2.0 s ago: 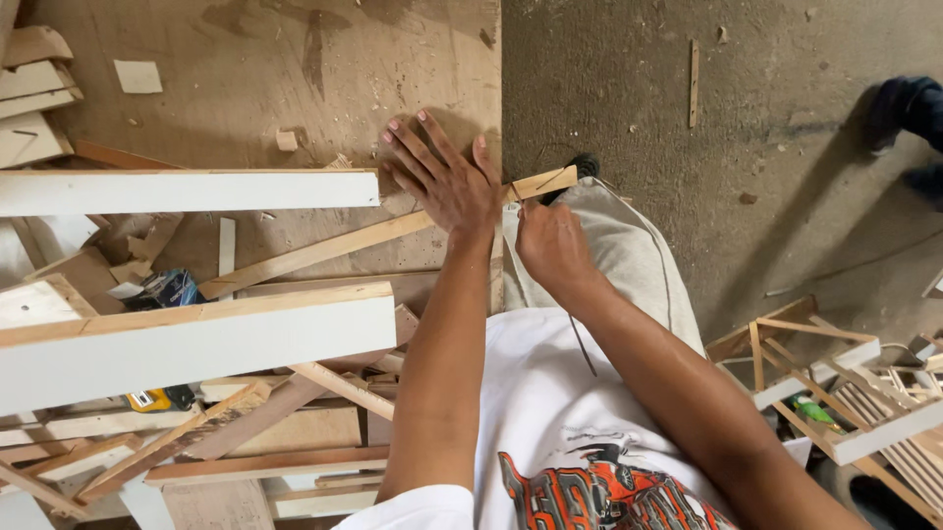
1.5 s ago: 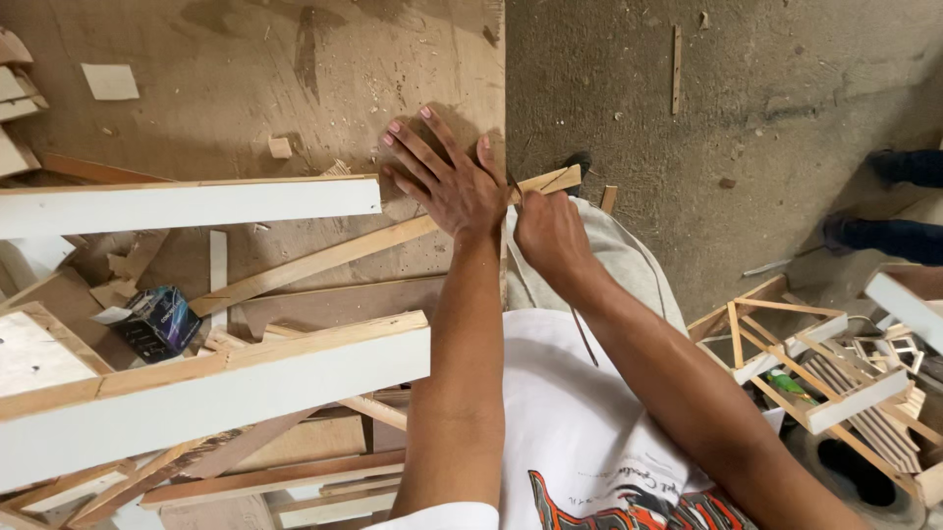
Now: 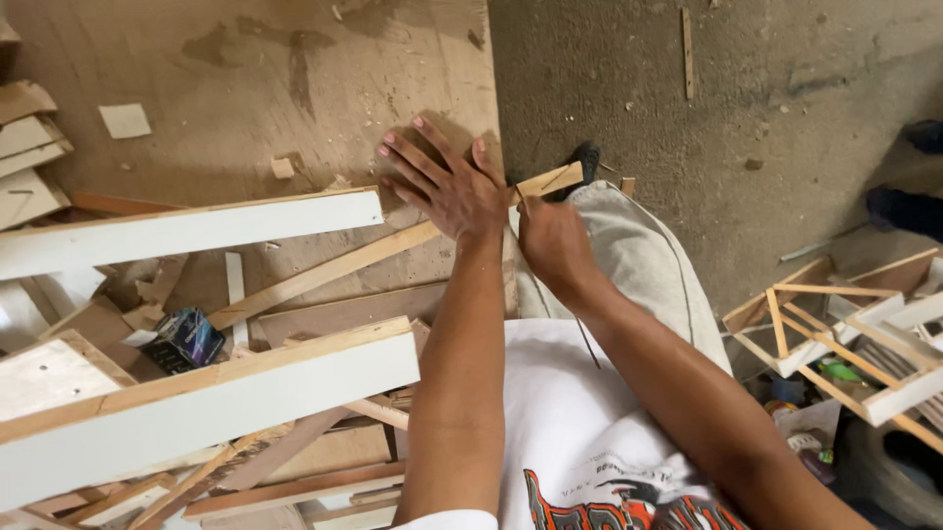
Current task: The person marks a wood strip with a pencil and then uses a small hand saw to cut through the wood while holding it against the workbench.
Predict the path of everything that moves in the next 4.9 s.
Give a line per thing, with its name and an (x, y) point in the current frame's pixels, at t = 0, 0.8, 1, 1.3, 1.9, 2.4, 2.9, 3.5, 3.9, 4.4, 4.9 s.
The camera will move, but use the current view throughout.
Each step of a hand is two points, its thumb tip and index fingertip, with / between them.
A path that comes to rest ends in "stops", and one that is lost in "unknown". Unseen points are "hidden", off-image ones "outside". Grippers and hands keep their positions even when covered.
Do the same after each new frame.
thin reddish hacksaw blade: (558, 277) (540, 256) (545, 264) (547, 272) (551, 277) (550, 276) (552, 271) (552, 276) (552, 273) (548, 262) (546, 262)
left hand: (477, 138)/(414, 120) (484, 147)/(423, 129) (485, 147)/(426, 129) (486, 147)/(427, 130) (496, 148)/(435, 135) (498, 144)/(433, 128) (502, 139)/(437, 125) (485, 140)/(421, 123) stops
right hand: (525, 206)/(525, 210) (537, 219)/(523, 245) (529, 220)/(527, 237) (530, 224)/(530, 239) (529, 221)/(522, 234) (530, 220)/(523, 238) (532, 219)/(530, 234) (527, 214)/(524, 234) (529, 218)/(523, 233) (527, 209)/(519, 219) (526, 209)/(516, 228)

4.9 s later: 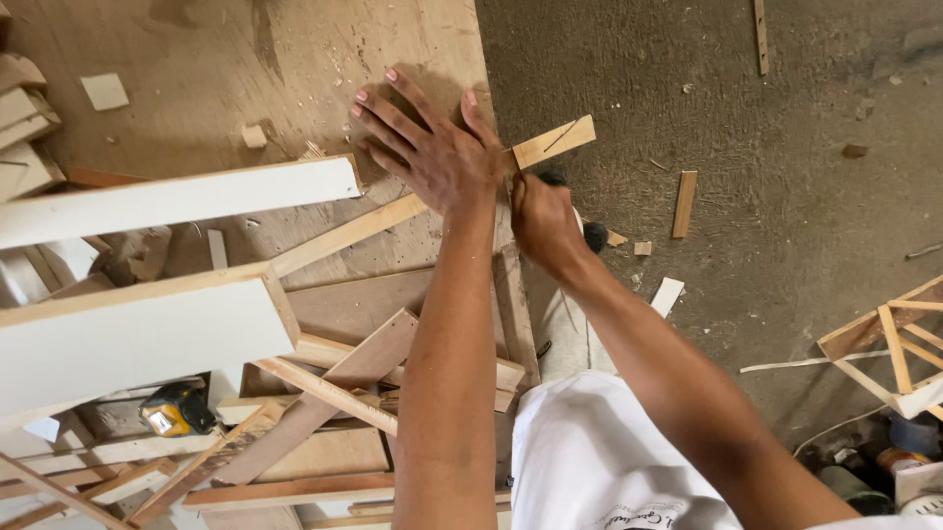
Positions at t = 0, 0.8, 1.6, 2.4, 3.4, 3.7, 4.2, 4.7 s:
long thin wood strip: (386, 216) (391, 249) (424, 317) (424, 317) (424, 317) (424, 317) (424, 317) (459, 278)
thin reddish hacksaw blade: (548, 243) (651, 178) outside hidden outside outside outside (836, 250)
left hand: (465, 94)/(389, 75) (481, 156)/(411, 133) outside outside outside outside (645, 310)/(606, 306) (611, 288)/(602, 274)
right hand: (521, 179)/(514, 204) (620, 161)/(621, 165) outside outside outside outside (871, 71)/(815, 56) (806, 224)/(776, 214)

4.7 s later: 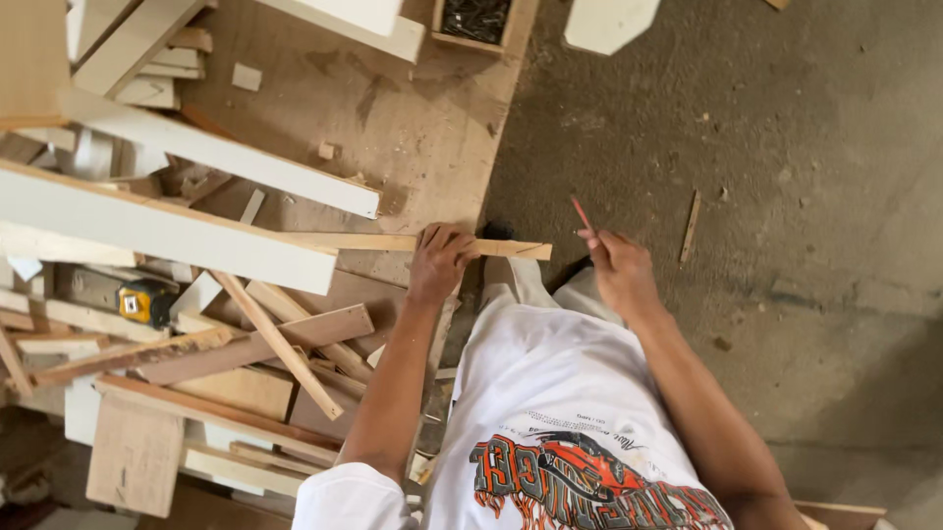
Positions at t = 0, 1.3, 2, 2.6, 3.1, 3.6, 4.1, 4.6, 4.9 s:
long thin wood strip: (390, 243) (416, 225) (416, 227) (405, 222) stops
thin reddish hacksaw blade: (611, 265) (513, 268) (516, 267) (501, 276) (498, 284) (499, 281) (502, 286) stops
left hand: (476, 255)/(472, 239) (505, 168)/(484, 126) (499, 169)/(483, 130) (495, 165)/(466, 129) (502, 162)/(464, 124) (494, 152)/(463, 115) (490, 157)/(463, 122) stops
right hand: (594, 237)/(586, 232) (524, 221)/(511, 249) (525, 225)/(509, 258) (508, 219)/(498, 245) (509, 221)/(499, 251) (509, 223)/(498, 249) stops

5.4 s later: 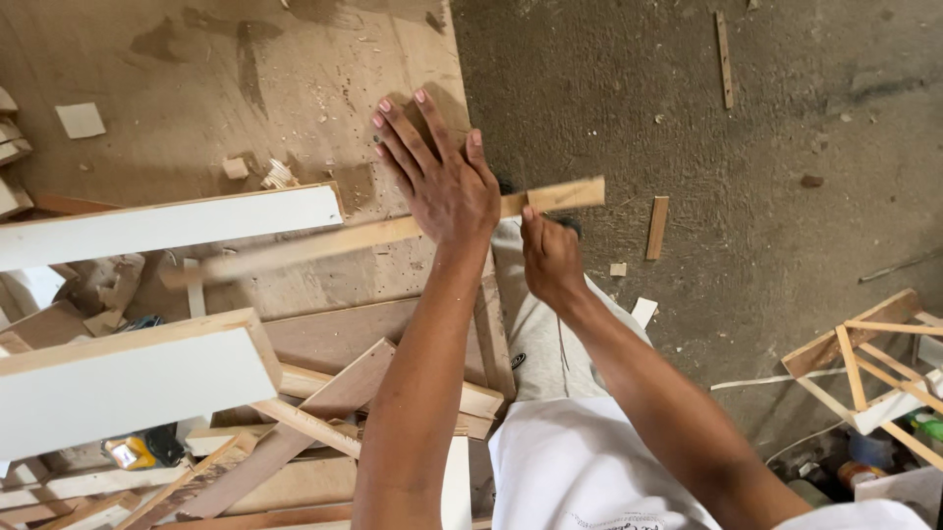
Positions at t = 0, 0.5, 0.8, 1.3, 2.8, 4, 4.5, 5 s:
long thin wood strip: (386, 231) (393, 238) (390, 238) (388, 232) (362, 236) (374, 234) (370, 236) (362, 231)
thin reddish hacksaw blade: (550, 283) (549, 289) (561, 293) (587, 254) (543, 284) (559, 282) (548, 276) (551, 288)
left hand: (474, 129)/(419, 92) (477, 127)/(415, 93) (480, 121)/(410, 96) (465, 121)/(412, 85) (459, 125)/(408, 89) (455, 118)/(402, 84) (467, 127)/(416, 86) (458, 118)/(409, 69)
right hand: (531, 206)/(527, 242) (530, 205)/(529, 245) (528, 207)/(524, 245) (540, 167)/(536, 191) (511, 196)/(517, 226) (513, 187)/(517, 201) (499, 183)/(512, 196) (508, 198)/(514, 219)

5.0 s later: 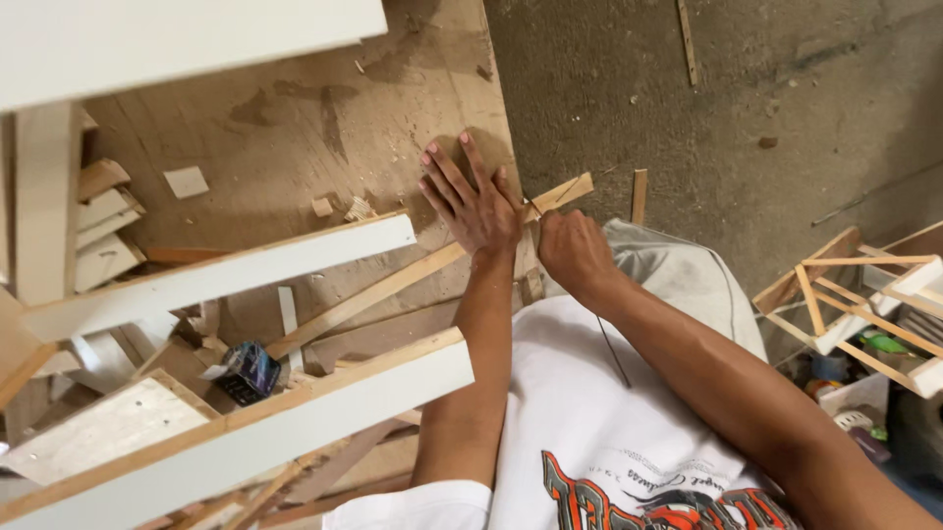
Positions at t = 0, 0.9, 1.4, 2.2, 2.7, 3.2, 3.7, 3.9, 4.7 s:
long thin wood strip: (429, 265) (427, 267) (436, 263) (447, 275) stops
thin reddish hacksaw blade: (585, 291) (577, 286) (558, 279) (571, 290) (565, 282) (566, 280) (569, 281) (564, 271) (570, 280)
right hand: (542, 224)/(546, 239) (544, 238)/(545, 249) (547, 228)/(543, 256) (546, 229)/(542, 256) (553, 235)/(547, 266) (550, 232)/(550, 263) (548, 228)/(549, 259) stops

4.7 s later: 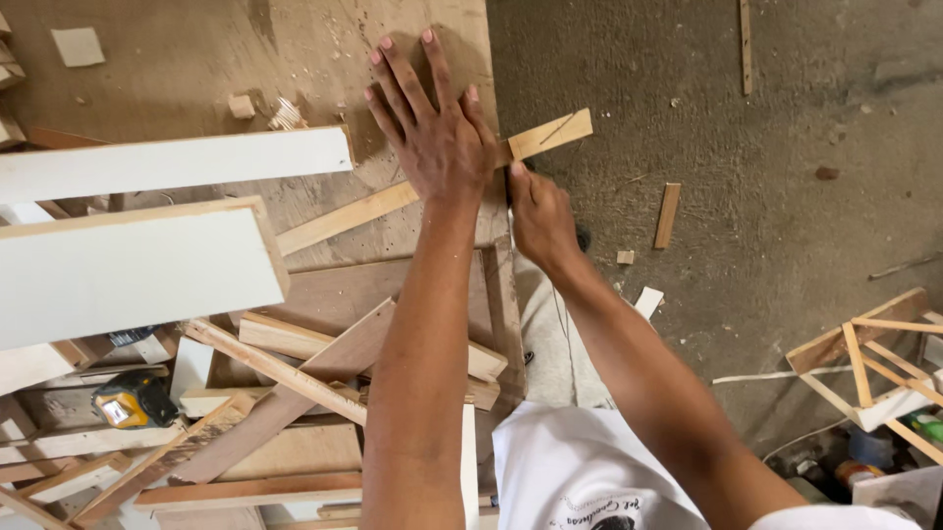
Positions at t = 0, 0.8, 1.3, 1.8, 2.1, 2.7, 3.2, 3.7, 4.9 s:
left hand: (469, 89)/(427, 38) (470, 84)/(435, 29) (459, 81)/(425, 34) (455, 81)/(422, 31) (453, 82)/(422, 31) (447, 81)/(417, 31) (451, 83)/(421, 33) (450, 87)/(420, 32) (452, 77)/(419, 26)
right hand: (521, 169)/(520, 212) (518, 160)/(513, 202) (520, 152)/(517, 189) (522, 167)/(516, 212) (527, 176)/(522, 221) (527, 180)/(518, 221) (520, 165)/(513, 205) (521, 156)/(514, 196) (526, 168)/(525, 214)

